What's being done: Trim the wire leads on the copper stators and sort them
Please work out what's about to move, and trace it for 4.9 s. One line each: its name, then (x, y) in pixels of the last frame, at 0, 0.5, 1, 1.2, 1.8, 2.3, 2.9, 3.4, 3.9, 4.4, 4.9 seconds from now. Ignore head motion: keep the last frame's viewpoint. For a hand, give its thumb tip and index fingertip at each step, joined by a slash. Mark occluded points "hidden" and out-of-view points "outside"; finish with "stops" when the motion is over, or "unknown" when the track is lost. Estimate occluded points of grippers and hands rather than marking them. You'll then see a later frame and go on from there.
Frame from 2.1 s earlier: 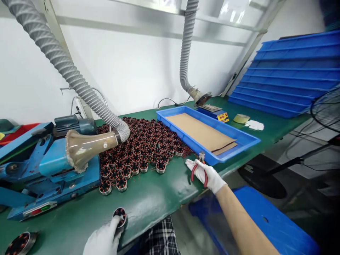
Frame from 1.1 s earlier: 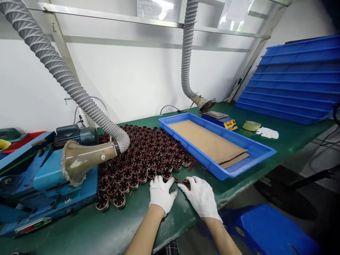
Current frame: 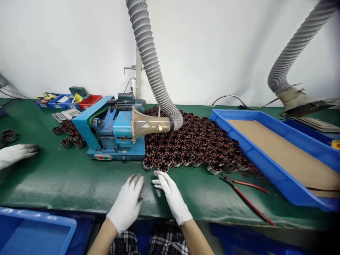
copper-wound stator: hidden (149, 192) (153, 194) (153, 197) (149, 193) (147, 193) (147, 192) (153, 193) (156, 194) (150, 193) (152, 198)
left hand: (135, 197)/(141, 177) (150, 197)/(151, 181) (155, 197)/(157, 193) (149, 186)/(151, 192) (150, 203)/(144, 174) (150, 200)/(143, 173) (155, 202)/(142, 169) (154, 194)/(159, 187) (156, 194)/(158, 195) (154, 203)/(152, 182) (153, 203)/(158, 185)
right hand: (162, 175)/(156, 173) (158, 189)/(156, 198) (158, 203)/(166, 176) (146, 201)/(152, 173) (156, 181)/(154, 180) (150, 196)/(148, 193) (164, 193)/(160, 190) (158, 193)/(159, 204) (168, 194)/(165, 188) (168, 191)/(157, 188) (164, 187)/(170, 202)

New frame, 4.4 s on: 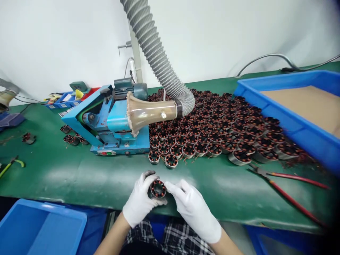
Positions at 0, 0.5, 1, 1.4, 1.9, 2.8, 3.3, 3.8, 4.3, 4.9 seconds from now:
copper-wound stator: (158, 189) (158, 198) (159, 198) (154, 199) (150, 191) (153, 194) (151, 193) (150, 191) stops
left hand: (163, 200)/(158, 178) (157, 205)/(161, 186) (160, 207)/(162, 185) (156, 203)/(160, 192) (152, 198)/(155, 183) (151, 211)/(140, 179) (152, 205)/(150, 175) (156, 202)/(147, 180) (153, 201)/(152, 178) (155, 205)/(148, 191)
right hand: (176, 189)/(164, 185) (170, 188)/(178, 206) (171, 191)/(170, 196) (169, 190)/(175, 207) (157, 186)/(159, 193) (148, 193)/(148, 184) (147, 194)/(148, 180) (171, 172)/(169, 169) (147, 175)/(147, 182) (158, 177)/(156, 171)

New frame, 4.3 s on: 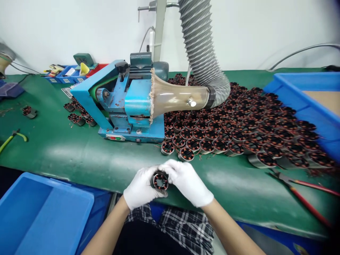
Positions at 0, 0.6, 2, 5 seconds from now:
copper-wound stator: (160, 181) (160, 183) (164, 190) (165, 186)
left hand: (165, 193)/(165, 170) (166, 197)/(161, 182) (174, 214)/(170, 179) (162, 189)/(158, 166)
right hand: (162, 167)/(161, 174) (176, 171)/(171, 163) (188, 203)/(175, 187) (181, 186)/(181, 198)

